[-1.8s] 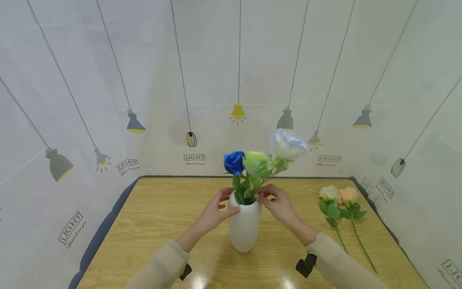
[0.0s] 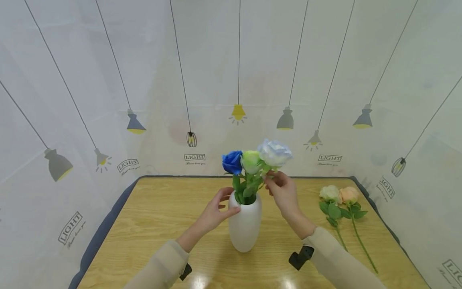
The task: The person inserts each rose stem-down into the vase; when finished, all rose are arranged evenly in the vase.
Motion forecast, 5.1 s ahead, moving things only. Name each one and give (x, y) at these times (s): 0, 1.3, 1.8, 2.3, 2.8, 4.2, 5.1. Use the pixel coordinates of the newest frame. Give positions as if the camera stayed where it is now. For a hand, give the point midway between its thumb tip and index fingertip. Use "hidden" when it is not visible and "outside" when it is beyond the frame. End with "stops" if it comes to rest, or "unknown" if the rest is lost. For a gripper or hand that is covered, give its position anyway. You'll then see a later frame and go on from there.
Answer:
cream rose: (330, 194) (330, 194) (330, 194) (330, 194) (330, 194) (329, 195) (318, 174)
right hand: (264, 174) (264, 182) (291, 190) (310, 203) (328, 209) (333, 227) (325, 205)

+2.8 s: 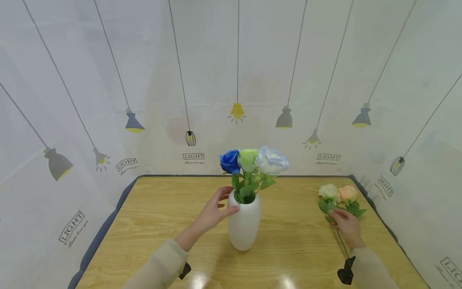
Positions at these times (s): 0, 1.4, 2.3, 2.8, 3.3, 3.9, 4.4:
cream rose: (328, 193) (327, 194) (317, 173) (302, 155) (297, 132) (297, 93) (265, 73)
right hand: (327, 207) (332, 225) (323, 204) (313, 192) (307, 180) (305, 161) (284, 151)

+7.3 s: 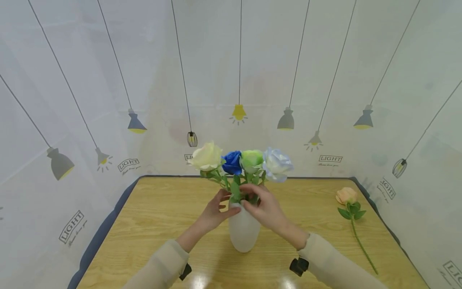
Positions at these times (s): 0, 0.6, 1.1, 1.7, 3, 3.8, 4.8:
cream rose: (207, 158) (205, 161) (205, 164) (208, 171) (219, 173) stops
right hand: (240, 192) (226, 172) (222, 177) (226, 183) (251, 185) (299, 202) (348, 204)

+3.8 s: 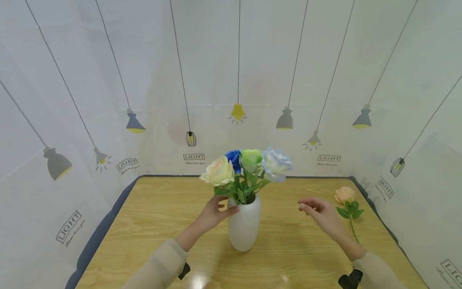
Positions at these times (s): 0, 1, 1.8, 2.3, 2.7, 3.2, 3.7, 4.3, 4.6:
peach rose: (345, 196) (345, 196) (345, 196) (345, 196) (346, 196) (347, 196) (356, 201) (350, 191) (340, 173)
right hand: (297, 201) (347, 204) (353, 216) (351, 222) (350, 230) (349, 233) (346, 233) (343, 224) (336, 213)

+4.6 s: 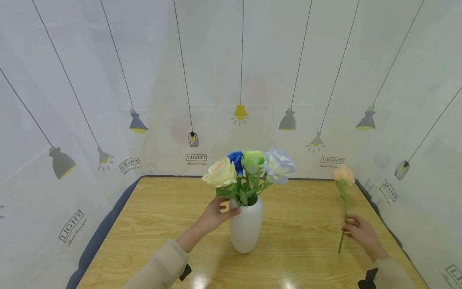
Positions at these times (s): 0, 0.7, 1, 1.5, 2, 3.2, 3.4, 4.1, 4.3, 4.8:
peach rose: (344, 176) (334, 150) (324, 137) (321, 112) (320, 87) (274, 98) (269, 104) (249, 127) (241, 131) (229, 142)
right hand: (339, 215) (330, 199) (322, 194) (315, 180) (311, 166) (264, 174) (261, 176) (257, 187) (255, 189) (254, 194)

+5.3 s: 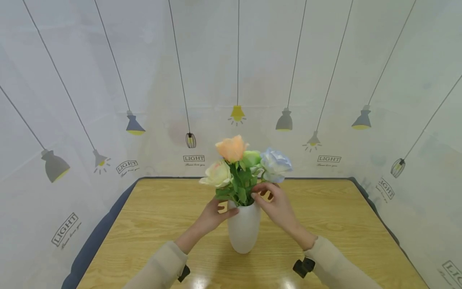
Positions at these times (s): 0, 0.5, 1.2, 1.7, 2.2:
peach rose: (232, 150) (235, 152) (236, 158) (245, 167) (249, 174)
right hand: (252, 189) (242, 178) (241, 182) (248, 190) (253, 195)

